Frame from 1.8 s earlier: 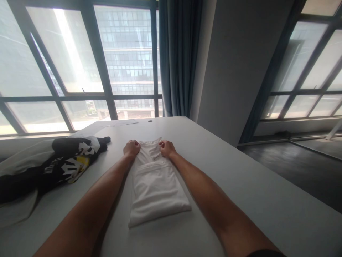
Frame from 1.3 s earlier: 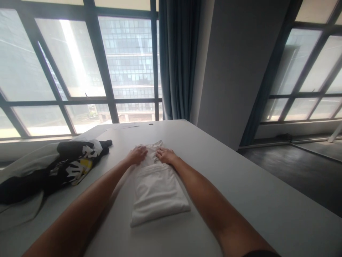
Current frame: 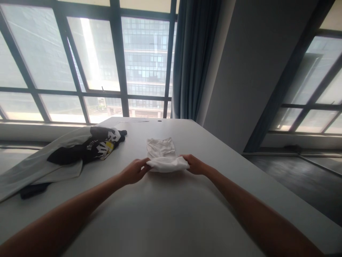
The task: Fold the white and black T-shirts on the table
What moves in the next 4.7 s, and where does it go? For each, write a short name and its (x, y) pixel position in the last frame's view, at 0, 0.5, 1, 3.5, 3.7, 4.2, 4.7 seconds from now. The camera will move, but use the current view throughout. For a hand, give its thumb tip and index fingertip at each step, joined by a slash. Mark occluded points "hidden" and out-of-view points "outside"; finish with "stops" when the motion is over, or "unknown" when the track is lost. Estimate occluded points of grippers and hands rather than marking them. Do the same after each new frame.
white T-shirt: (165, 157) (161, 153) (163, 152) (223, 153) (216, 152) (220, 150) (225, 151)
left hand: (152, 166)/(152, 169) (153, 150)/(149, 142) (154, 149)/(153, 144) (139, 160)/(138, 156) (139, 160)/(138, 156) (139, 159)/(139, 157) (99, 143)/(95, 146)
right hand: (178, 164)/(175, 165) (169, 151)/(169, 147) (166, 148)/(166, 146) (236, 158)/(235, 157) (228, 156)/(229, 155) (206, 151)/(208, 148) (202, 146)/(205, 145)

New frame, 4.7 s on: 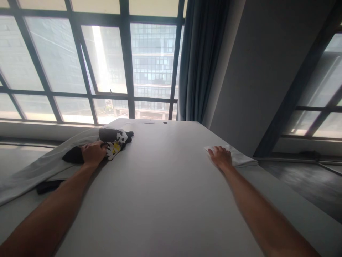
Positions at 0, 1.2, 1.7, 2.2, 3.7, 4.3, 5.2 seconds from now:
black T-shirt with yellow and white print: (106, 146) (160, 155) (157, 146) (150, 167) (164, 156) (165, 156) (162, 158)
left hand: (108, 144)/(104, 146) (145, 140)/(142, 141) (112, 116)/(117, 120) (135, 157)/(131, 151) (146, 158)/(144, 151) (123, 173)/(137, 167) (108, 172)/(116, 170)
right hand: (210, 149)/(213, 149) (178, 152)/(177, 148) (198, 132)/(195, 129) (194, 142)/(200, 145) (182, 161)/(186, 152) (200, 170)/(200, 166) (208, 178)/(207, 176)

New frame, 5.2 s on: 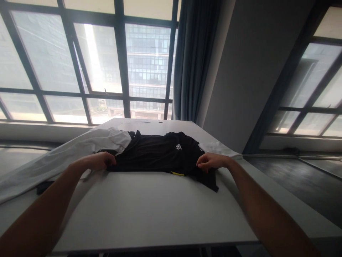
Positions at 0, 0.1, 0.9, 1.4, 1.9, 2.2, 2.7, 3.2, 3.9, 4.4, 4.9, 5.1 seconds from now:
black T-shirt with yellow and white print: (158, 153) (158, 153) (163, 156) (164, 155) (164, 151) (163, 154) (164, 161) (165, 155) (165, 156) (164, 158) (164, 162) (164, 162)
left hand: (107, 167)/(114, 166) (106, 165)/(115, 163) (114, 175)/(120, 168) (123, 161)/(123, 159) (122, 156)/(121, 155) (122, 165)/(121, 163) (114, 168)/(114, 168) (123, 148)/(123, 148) (122, 157)/(121, 159) (121, 163)/(120, 166) (112, 180)/(108, 179) (125, 165)/(117, 167)
right hand: (198, 169)/(198, 168) (205, 170)/(203, 166) (223, 169)/(219, 166) (204, 162)/(208, 161) (216, 172)/(203, 162) (205, 164)/(200, 162) (213, 157)/(214, 164) (208, 146)/(204, 145) (210, 163)/(204, 154) (214, 160)/(213, 157) (223, 168)/(222, 165) (218, 161)/(217, 159)

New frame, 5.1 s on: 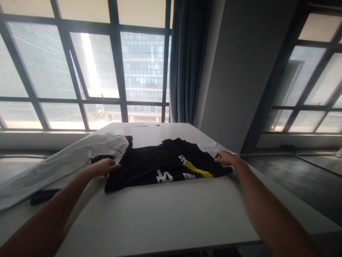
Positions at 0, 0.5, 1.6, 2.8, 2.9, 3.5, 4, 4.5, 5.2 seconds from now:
left hand: (123, 170)/(114, 173) (112, 159)/(109, 160) (124, 145)/(120, 146) (118, 155)/(117, 156) unknown
right hand: (215, 161)/(215, 160) (206, 159)/(207, 155) (206, 160)/(206, 155) (204, 140)/(205, 139) (202, 141)/(202, 140) (205, 161)/(210, 160) (211, 170)/(218, 169) (213, 161)/(217, 160) (231, 174)/(226, 170)

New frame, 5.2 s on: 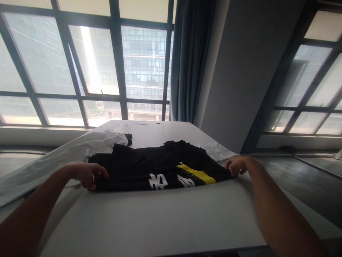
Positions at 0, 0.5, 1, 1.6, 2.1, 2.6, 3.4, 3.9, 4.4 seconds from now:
left hand: (96, 187)/(106, 180) (123, 167)/(120, 167) (118, 161)/(115, 162) (134, 172)/(135, 163) (127, 157)/(125, 152) (123, 148)/(125, 146) (110, 166)/(111, 164) (109, 170)/(109, 169) (114, 165)/(112, 165)
right hand: (232, 176)/(227, 170) (196, 158)/(194, 152) (196, 152)/(196, 150) (179, 164)/(179, 156) (186, 151)/(190, 152) (180, 142)/(177, 140) (209, 166)/(209, 164) (193, 164)/(194, 159) (198, 165)/(197, 163)

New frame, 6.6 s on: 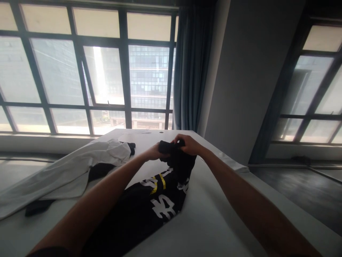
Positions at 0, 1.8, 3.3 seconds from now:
black T-shirt with yellow and white print: (158, 196) (151, 187) (153, 186)

